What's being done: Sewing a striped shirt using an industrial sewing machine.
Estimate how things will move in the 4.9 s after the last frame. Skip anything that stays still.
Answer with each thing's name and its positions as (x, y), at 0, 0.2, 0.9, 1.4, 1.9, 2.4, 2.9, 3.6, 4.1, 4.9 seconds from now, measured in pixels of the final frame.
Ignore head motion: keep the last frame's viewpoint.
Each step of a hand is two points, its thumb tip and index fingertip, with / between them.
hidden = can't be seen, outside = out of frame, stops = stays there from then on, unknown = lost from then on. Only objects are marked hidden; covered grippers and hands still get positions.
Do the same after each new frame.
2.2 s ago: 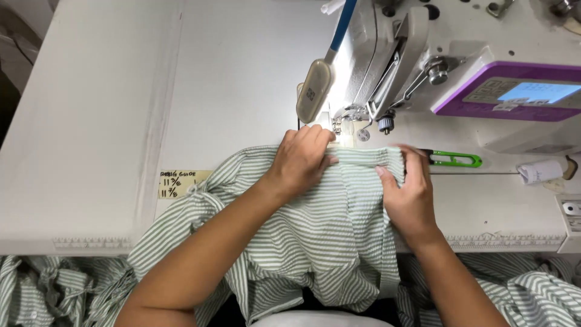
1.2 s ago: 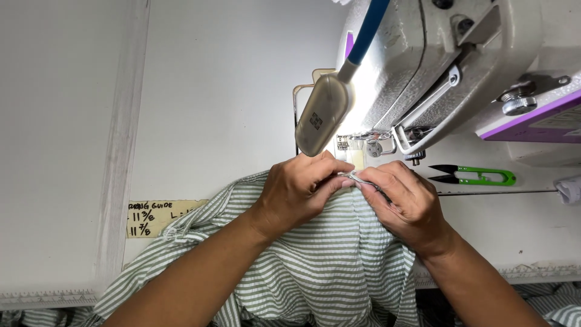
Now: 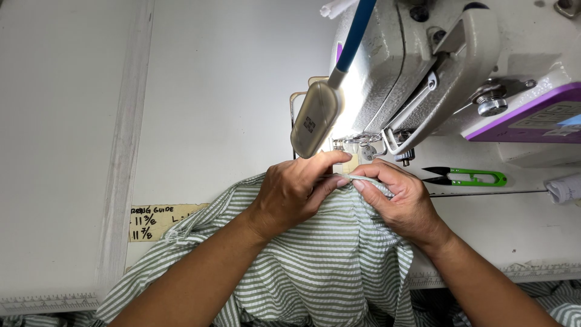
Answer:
green and white striped shirt: (309, 263) (309, 265) (305, 263) (305, 265) (306, 264) (306, 265) (304, 265) (300, 264) (298, 261) (295, 255)
left hand: (344, 177)/(347, 158) (344, 179)/(344, 170) (339, 175)/(336, 180) (336, 177)/(333, 184) (338, 179)/(331, 183) (338, 186)/(338, 178) (345, 185)/(342, 183) (339, 170)/(337, 166) (327, 193)/(334, 174) (327, 186)/(334, 167)
right hand: (356, 182)/(350, 176) (351, 181)/(348, 175) (349, 189)/(346, 185) (351, 185)/(348, 180) (350, 185)/(347, 181) (349, 188)/(346, 181) (355, 186)/(352, 179) (350, 198)/(344, 178) (354, 190)/(343, 167) (357, 184)/(348, 167)

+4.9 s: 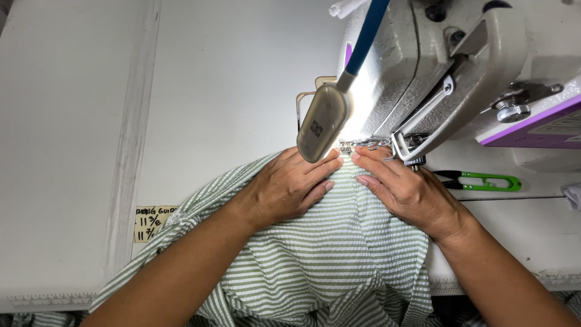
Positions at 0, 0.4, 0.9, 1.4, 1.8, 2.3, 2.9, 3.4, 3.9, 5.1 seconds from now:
green and white striped shirt: (300, 253) (301, 253) (299, 250) (291, 246) (290, 246) (281, 256) (265, 282) (201, 276) (207, 257) (208, 234)
left hand: (333, 183)/(340, 164) (334, 183)/(343, 159) (337, 178)/(346, 154) (333, 171)/(345, 154) (311, 175)/(333, 172) (281, 206)/(290, 180) (160, 284)/(141, 270) (262, 180)/(272, 151) (346, 238)/(349, 193) (338, 191)/(337, 150)
right hand: (364, 181)/(355, 163) (367, 179)/(358, 163) (369, 175)/(360, 159) (363, 178)/(355, 162) (360, 187)/(352, 177) (410, 189)/(414, 160) (380, 262)/(370, 219) (373, 254)/(369, 239) (374, 240)/(360, 218) (373, 193)/(360, 175)

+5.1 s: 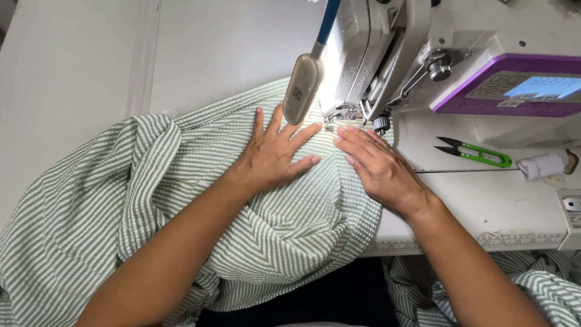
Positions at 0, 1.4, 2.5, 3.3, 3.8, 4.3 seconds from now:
green and white striped shirt: (204, 195) (187, 167) (160, 190) (154, 188) (171, 187) (168, 183)
left hand: (317, 160)/(315, 127) (169, 119)/(134, 68) (319, 179)/(332, 165) (304, 178)/(316, 154) (314, 176)/(318, 155) (306, 180)/(315, 155)
right hand: (345, 159)/(334, 144) (367, 237)/(352, 236) (385, 170)/(370, 148) (355, 209)/(360, 201) (361, 178)/(384, 157) (358, 140)/(364, 130)

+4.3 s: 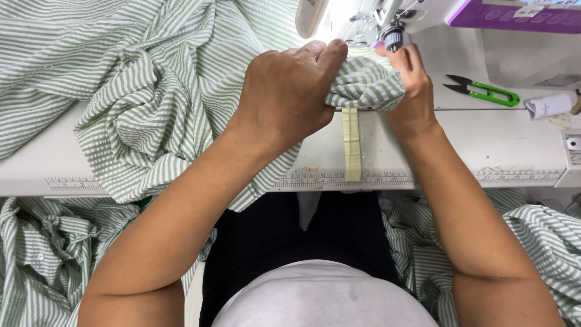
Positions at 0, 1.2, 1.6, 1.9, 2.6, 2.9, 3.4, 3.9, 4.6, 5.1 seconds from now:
green and white striped shirt: (177, 91) (174, 93) (185, 101) (183, 87) (186, 76) (185, 78) (180, 74) (170, 64) (170, 75) (170, 76)
left hand: (319, 91)/(330, 54) (351, 103)/(360, 76) (361, 131)/(349, 116) (318, 106)/(324, 75) (329, 111)/(331, 76) (326, 106)/(331, 70) (322, 142)/(340, 68) (328, 52)/(332, 48) (311, 70)/(325, 55) (329, 66)/(323, 62)
right hand: (374, 65)/(382, 52) (358, 104)/(369, 83) (372, 124)/(353, 119) (376, 128)/(355, 115) (381, 108)/(357, 102) (381, 98)/(358, 96) (360, 90)/(355, 75) (382, 69)/(379, 50) (378, 62)/(370, 61) (374, 66)/(366, 62)

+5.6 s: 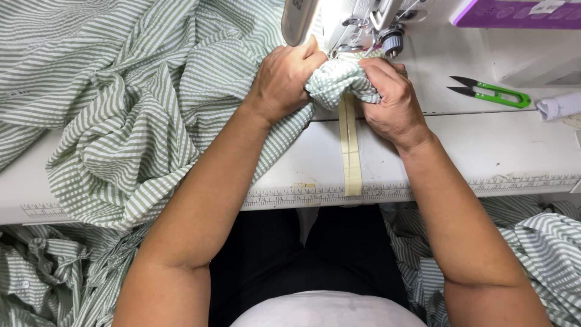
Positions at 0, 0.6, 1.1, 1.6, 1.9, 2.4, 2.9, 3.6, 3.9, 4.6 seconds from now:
green and white striped shirt: (150, 91) (149, 87) (149, 82) (154, 74) (157, 75) (153, 74) (158, 79) (156, 70) stops
left hand: (315, 75)/(315, 66) (309, 76)/(326, 60) (314, 67)/(316, 68) (315, 80)/(325, 74) (308, 84)/(322, 75) (292, 123)/(318, 78) (292, 127)/(314, 72) (296, 124)/(307, 98) (296, 127)/(314, 89) (297, 123)/(319, 69)
right hand: (361, 78)/(356, 70) (370, 72)/(360, 54) (370, 70)/(360, 52) (359, 112)/(348, 99) (360, 120)/(344, 102) (361, 102)/(343, 97) (363, 91)/(338, 89) (358, 103)/(344, 100) (352, 110)/(342, 102) (354, 89)/(339, 81)

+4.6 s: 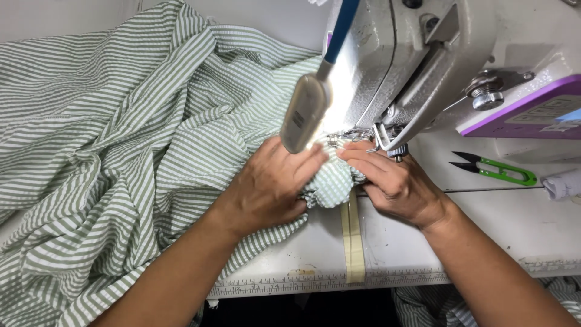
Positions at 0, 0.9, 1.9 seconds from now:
green and white striped shirt: (150, 162) (161, 167) (167, 161)
left hand: (300, 200)/(324, 152) (331, 213)/(315, 178) (317, 208)/(308, 164)
right hand: (362, 171)/(345, 164) (388, 202)/(357, 191) (386, 198)/(354, 188)

